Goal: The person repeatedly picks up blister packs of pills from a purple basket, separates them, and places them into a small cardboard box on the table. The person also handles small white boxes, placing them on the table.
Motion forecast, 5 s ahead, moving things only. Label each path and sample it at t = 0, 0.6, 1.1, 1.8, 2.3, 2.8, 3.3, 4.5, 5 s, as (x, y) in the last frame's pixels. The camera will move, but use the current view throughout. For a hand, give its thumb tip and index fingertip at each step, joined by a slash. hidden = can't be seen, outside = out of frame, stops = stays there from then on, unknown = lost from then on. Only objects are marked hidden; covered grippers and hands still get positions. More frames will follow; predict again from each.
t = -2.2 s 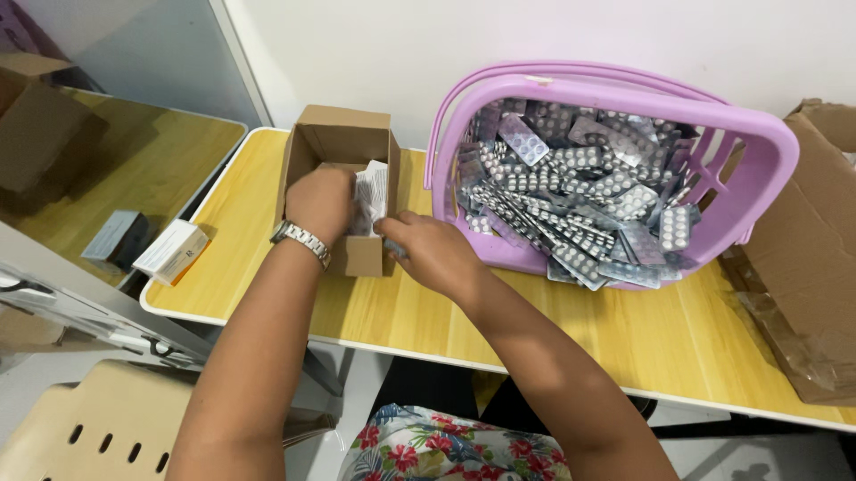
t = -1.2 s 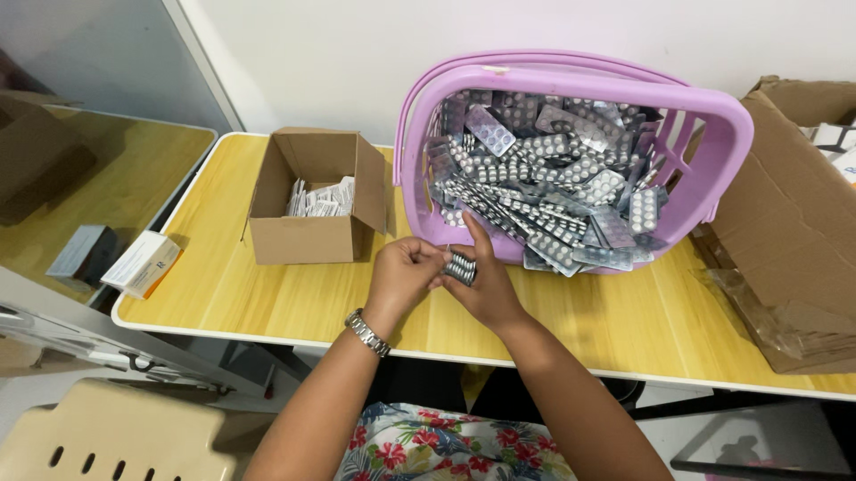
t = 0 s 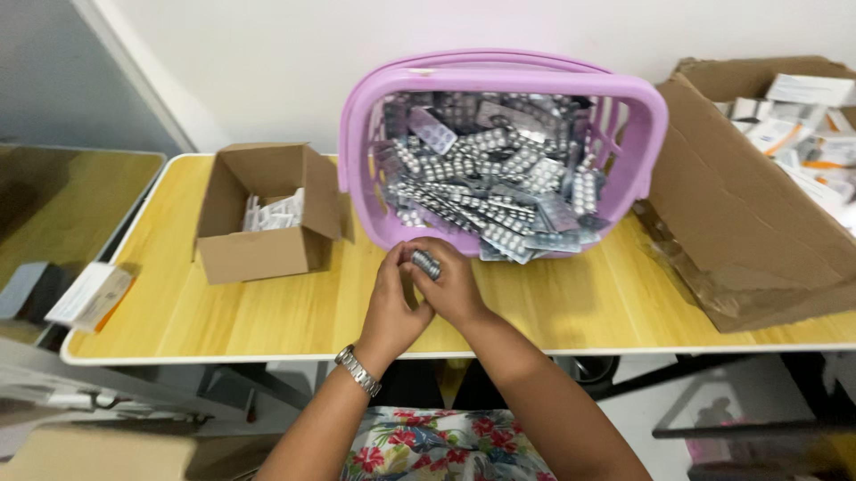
stack of silver blister packs: (425, 263) (495, 257) (591, 278) (583, 271) (466, 240) (416, 234) (390, 247) (410, 253) (419, 258)
white and orange medicine box: hidden hidden hidden (849, 106) (530, 224) (442, 266) (421, 279) (435, 293) (432, 293)
left hand: (427, 293)/(400, 241) (489, 278)/(464, 231) (590, 306)/(593, 257) (580, 303)/(585, 255) (466, 274)/(470, 217) (415, 264)/(426, 213) (386, 278)/(391, 227) (407, 283)/(413, 231) (423, 284)/(422, 238)
right hand: (409, 266)/(411, 245) (470, 255)/(477, 238) (713, 197)/(721, 177) (817, 145)/outside (540, 250)/(557, 214) (446, 287)/(446, 233) (435, 276)/(421, 241) (433, 302)/(435, 293) (433, 295)/(445, 293)

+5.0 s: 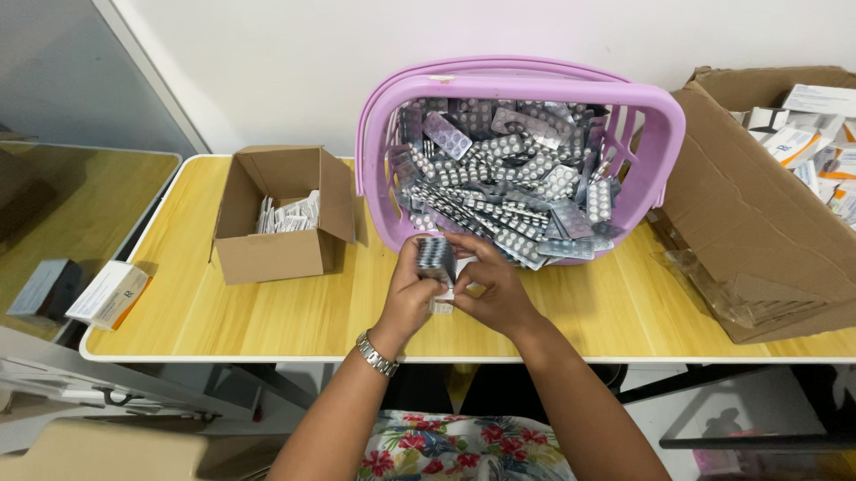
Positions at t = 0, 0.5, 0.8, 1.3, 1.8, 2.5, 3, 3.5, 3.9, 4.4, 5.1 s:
stack of silver blister packs: (435, 259) (429, 259) (426, 262) (428, 262) (429, 263) (435, 264) (433, 273) (433, 276) (433, 276) (434, 276) (442, 278)
white and orange medicine box: (448, 294) (445, 291) (446, 289) (448, 287) (448, 289) (446, 282) (435, 293) (433, 289) (427, 289) (433, 282) (440, 282)
left hand: (438, 285)/(438, 239) (429, 286)/(433, 242) (425, 291)/(429, 247) (427, 288)/(428, 243) (432, 289)/(435, 242) (451, 282)/(434, 239) (446, 296)/(420, 234) (446, 306)/(425, 256) (447, 303)/(427, 257) (448, 303)/(422, 261) (449, 306)/(427, 265)
right hand: (448, 296)/(461, 294) (435, 301)/(461, 263) (439, 298)/(465, 271) (437, 300)/(458, 263) (443, 299)/(447, 248) (441, 293)/(447, 238) (437, 297)/(431, 253) (446, 309)/(435, 243) (415, 318)/(423, 253) (446, 312)/(450, 289) (444, 310)/(445, 266)

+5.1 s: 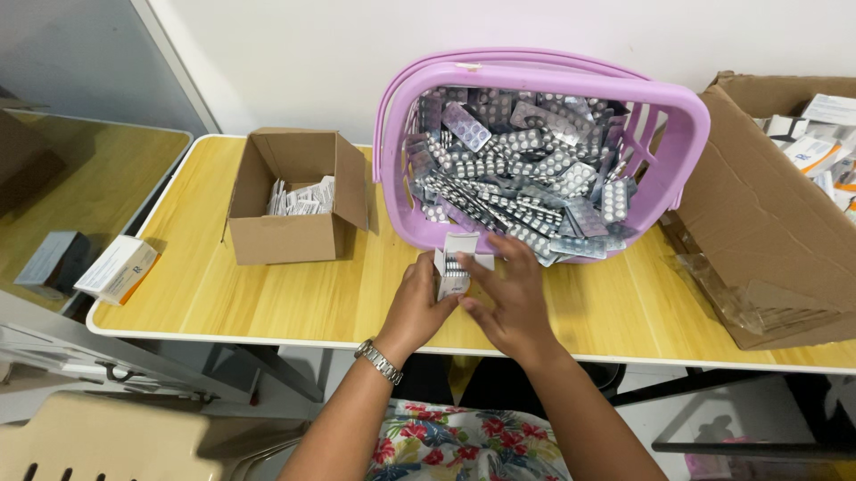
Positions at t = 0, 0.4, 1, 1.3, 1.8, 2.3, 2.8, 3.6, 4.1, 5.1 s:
white and orange medicine box: (455, 274) (456, 273) (457, 271) (456, 274) (458, 275) (459, 273) (458, 270) (105, 244) stops
left hand: (460, 299)/(440, 256) (459, 299)/(437, 252) (464, 295)/(449, 263) (462, 293)/(443, 257) (463, 295)/(434, 251) (463, 293)/(455, 258) (458, 290)/(452, 256) (104, 255)/(89, 226) (357, 286)/(352, 292) (608, 253)/(619, 246)
right hand: (459, 302)/(462, 258) (441, 305)/(449, 262) (475, 264)/(473, 260) (463, 263)/(470, 232) (462, 267)/(459, 256) (460, 280)/(463, 264) (460, 277)/(466, 261) (434, 307)/(436, 290) (446, 299)/(449, 294) (814, 217)/(822, 179)

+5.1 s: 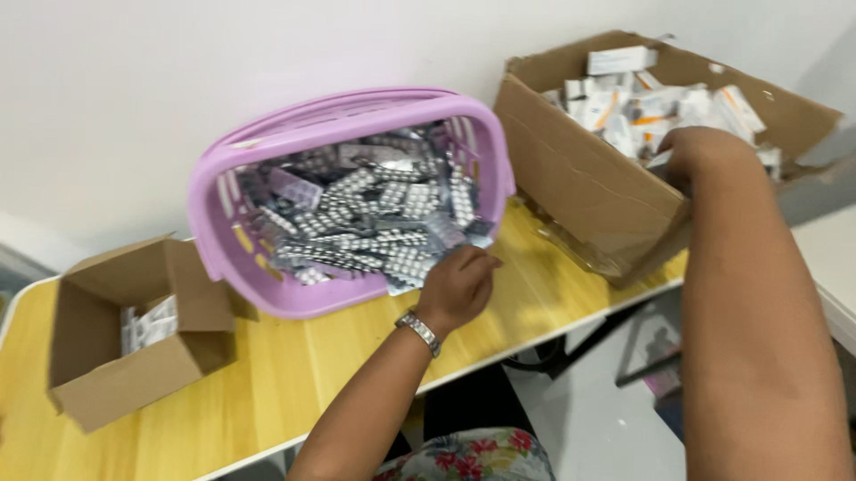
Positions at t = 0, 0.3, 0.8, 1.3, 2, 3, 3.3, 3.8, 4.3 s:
white and orange medicine box: (662, 159) (609, 149) (368, 329) (340, 313) (335, 321) (328, 322) stops
stack of silver blister packs: hidden hidden hidden hidden (431, 174) (390, 324) (394, 327) stops
left hand: (488, 274)/(495, 266) (485, 290)/(448, 236) (375, 349)/(356, 306) (345, 335)/(304, 273) (337, 335)/(288, 285) (380, 352)/(401, 325) (398, 322)/(405, 307) (405, 328)/(405, 306) (403, 332)/(400, 307)
right hand: (662, 182)/(660, 145) (621, 169)/(685, 126) (392, 347)/(392, 306) (370, 321)/(368, 300) (420, 180)/(427, 157) (395, 355)/(401, 358) (401, 371)/(400, 354) (414, 327)/(410, 312) (411, 331)/(411, 305)

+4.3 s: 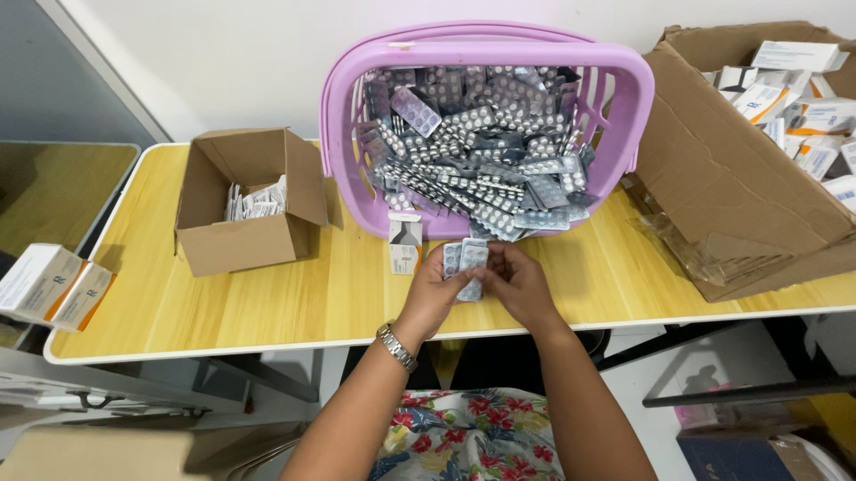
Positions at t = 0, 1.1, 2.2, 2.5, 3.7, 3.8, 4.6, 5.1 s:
silver-purple blister pack: hidden hidden hidden hidden (538, 211) (535, 220) (467, 271) (492, 279)
left hand: (470, 271)/(471, 248) (467, 273)/(468, 244) (464, 267)/(464, 241) (468, 263)/(467, 243) (465, 255)/(474, 237) (464, 254)/(473, 236) (448, 258)/(458, 235) (449, 249)/(461, 232)
right hand: (477, 273)/(481, 249) (494, 265)/(501, 254) (507, 246)/(498, 239) (487, 252)/(484, 242) (545, 238)/(546, 231) (548, 244)/(547, 237) (480, 302)/(475, 290) (500, 288)/(514, 290)

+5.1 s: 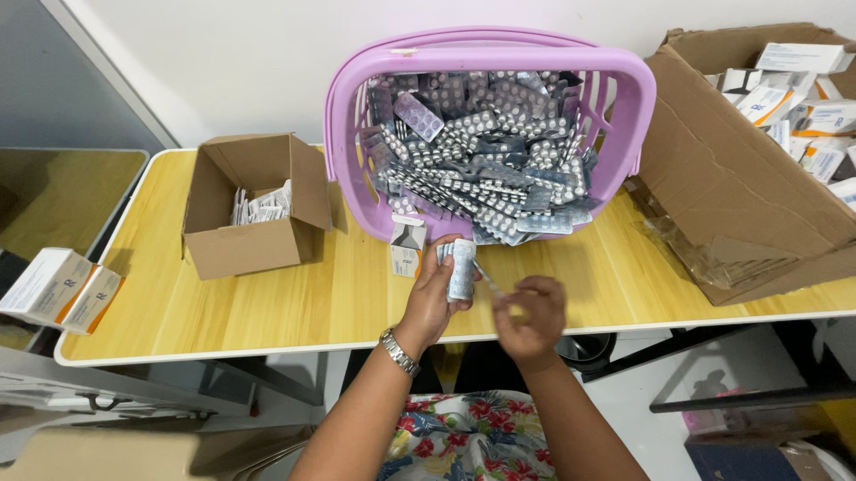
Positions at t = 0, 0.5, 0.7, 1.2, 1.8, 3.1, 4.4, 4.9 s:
silver-purple blister pack: (490, 283) (511, 293) (510, 303) (505, 328) (513, 299) (470, 265) hidden hidden
silver blister pack: hidden hidden hidden hidden hidden hidden (543, 182) (494, 248)
left hand: (447, 254)/(458, 237) (463, 263)/(469, 244) (462, 264)/(470, 246) (465, 270)/(453, 238) (458, 272)/(452, 244) (462, 268)/(457, 237) stops
right hand: (498, 293)/(511, 295) (505, 258)/(509, 234) (480, 262)/(482, 250) (488, 285)/(491, 281) (517, 282)/(500, 258) (477, 284)/(480, 272) (570, 194)/(571, 187) (516, 259)/(518, 254)

